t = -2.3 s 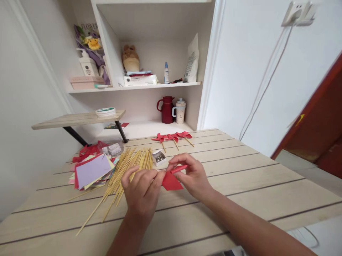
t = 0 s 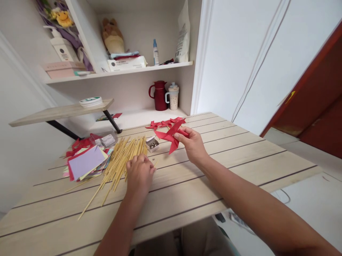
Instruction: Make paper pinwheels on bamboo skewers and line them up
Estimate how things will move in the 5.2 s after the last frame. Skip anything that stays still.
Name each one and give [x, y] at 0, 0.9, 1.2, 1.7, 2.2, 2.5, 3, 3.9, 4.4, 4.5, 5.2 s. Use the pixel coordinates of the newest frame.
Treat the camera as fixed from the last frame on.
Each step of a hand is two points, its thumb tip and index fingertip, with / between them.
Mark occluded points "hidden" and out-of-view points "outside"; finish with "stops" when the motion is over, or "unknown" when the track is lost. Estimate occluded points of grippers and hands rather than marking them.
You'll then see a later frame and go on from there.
red paper pinwheel: [172, 136] [174, 136] [175, 134] [177, 133] [164, 157] [165, 159] [164, 163] stops
short bamboo skewer: hidden [173, 160] [172, 157] [149, 150] [148, 150] [156, 152] [155, 153] [159, 155] stops
left hand: [152, 168]/[153, 171] [167, 162]/[169, 163] [168, 163]/[172, 159] [150, 152]/[153, 151] [149, 155]/[151, 150] [151, 162]/[157, 154] [154, 161]/[161, 158] [154, 164]/[163, 159] stops
right hand: [174, 134]/[178, 136] [175, 132]/[176, 133] [175, 132]/[177, 133] [178, 131]/[179, 130] [170, 149]/[168, 152] [172, 150]/[169, 154] [170, 155]/[166, 158] [172, 153]/[168, 156] stops

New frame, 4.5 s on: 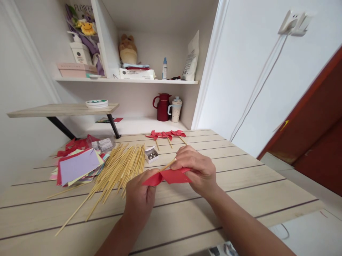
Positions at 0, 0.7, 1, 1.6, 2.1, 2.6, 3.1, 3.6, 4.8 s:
red paper pinwheel: [167, 176] [166, 176] [166, 176] [168, 176] [174, 180] [174, 180] [169, 177] [165, 161] [145, 147]
short bamboo skewer: [163, 169] [163, 169] [163, 168] [166, 169] [162, 175] [162, 175] [161, 175] hidden [147, 176]
left hand: [155, 177]/[163, 173] [154, 178]/[162, 172] [152, 178]/[159, 170] [154, 179]/[159, 172] [153, 182]/[158, 173] [152, 184]/[158, 173] [150, 182]/[158, 174] [152, 171]/[155, 177] [149, 164]/[152, 164]
right hand: [176, 167]/[172, 171] [175, 167]/[172, 169] [176, 167]/[172, 169] [177, 166]/[177, 170] [178, 169]/[175, 168] [178, 170]/[181, 162] [176, 167]/[175, 170] [169, 158]/[171, 159] [155, 170]/[158, 177]

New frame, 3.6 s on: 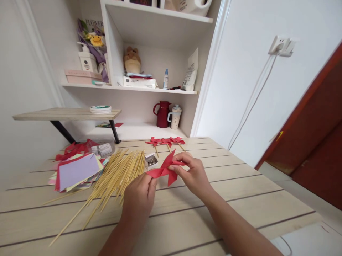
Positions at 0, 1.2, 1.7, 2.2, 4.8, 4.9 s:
red paper pinwheel: [166, 169] [146, 154] [133, 151] [137, 146] [188, 138] [188, 138]
short bamboo skewer: hidden [147, 183] [142, 177] [145, 169] [194, 145] [194, 146]
left hand: [152, 178]/[155, 184] [150, 170]/[152, 171] [142, 165]/[143, 165] [143, 164]/[146, 164] [138, 173]/[137, 173] [139, 173]/[139, 172]
right hand: [170, 165]/[172, 167] [155, 177]/[158, 184] [146, 200]/[148, 193] [148, 187]/[152, 187] [197, 148]/[200, 151] [198, 146]/[200, 151]

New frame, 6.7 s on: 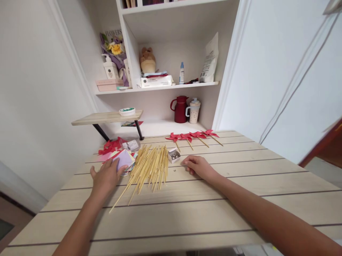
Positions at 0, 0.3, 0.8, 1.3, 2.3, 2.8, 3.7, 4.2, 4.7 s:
lilac paper square: [123, 159] [123, 159] [123, 159] [125, 157] [126, 159] [127, 158] [128, 160] [128, 159] [119, 147]
left hand: [123, 165]/[118, 160] [122, 163]/[118, 159] [131, 163]/[127, 157] [128, 157]/[126, 155] [127, 161]/[126, 159] [130, 160]/[127, 161] [132, 165]/[127, 160] [129, 163]/[128, 162] [117, 148]/[118, 147]
right hand: [184, 163]/[184, 166] [184, 164]/[184, 166] [185, 164]/[183, 167] [184, 164]/[183, 167] [184, 164]/[183, 167] [185, 165]/[184, 167] [185, 165]/[184, 167] [185, 165]/[184, 167] [188, 153]/[186, 155]

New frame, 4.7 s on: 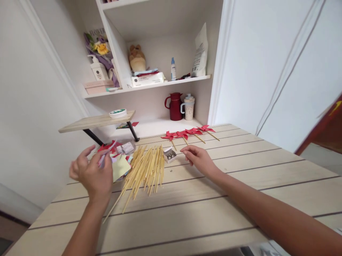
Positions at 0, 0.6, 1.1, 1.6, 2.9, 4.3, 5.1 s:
lilac paper square: [106, 153] [180, 153] [185, 147] [180, 156] [177, 151] [169, 156] [168, 157]
left hand: [107, 154]/[108, 153] [181, 167]/[191, 166] [166, 159]/[157, 147] [158, 157]/[168, 162] [166, 156]/[163, 148] [169, 157]/[169, 160] [168, 157]/[168, 159]
right hand: [183, 152]/[182, 154] [185, 152]/[185, 152] [193, 142]/[192, 146] [188, 149]/[187, 152] [187, 150]/[191, 152] [180, 168]/[175, 163] [180, 163]/[176, 157]

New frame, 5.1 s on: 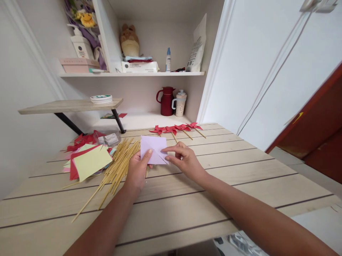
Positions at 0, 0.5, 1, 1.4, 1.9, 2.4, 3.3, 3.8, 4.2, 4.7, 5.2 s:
lilac paper square: [154, 150] [158, 152] [160, 151] [161, 151] [160, 151] [168, 158] [168, 150] [167, 154] [167, 154] [166, 155] [159, 152]
left hand: [154, 150]/[154, 153] [158, 152]/[159, 155] [159, 154]/[161, 155] [161, 155]/[162, 155] [161, 155]/[160, 154] [167, 162]/[168, 161] [170, 158]/[165, 148] [171, 158]/[167, 155] [170, 157]/[166, 150] [165, 155]/[163, 153] [158, 152]/[157, 149]
right hand: [166, 157]/[162, 151] [163, 164]/[159, 162] [163, 161]/[167, 163] [164, 160]/[169, 163] [170, 149]/[172, 143] [167, 166]/[167, 157] [170, 150]/[168, 148] [168, 152]/[166, 151] [168, 151]/[167, 149] [167, 152]/[166, 152] [174, 152]/[173, 147]

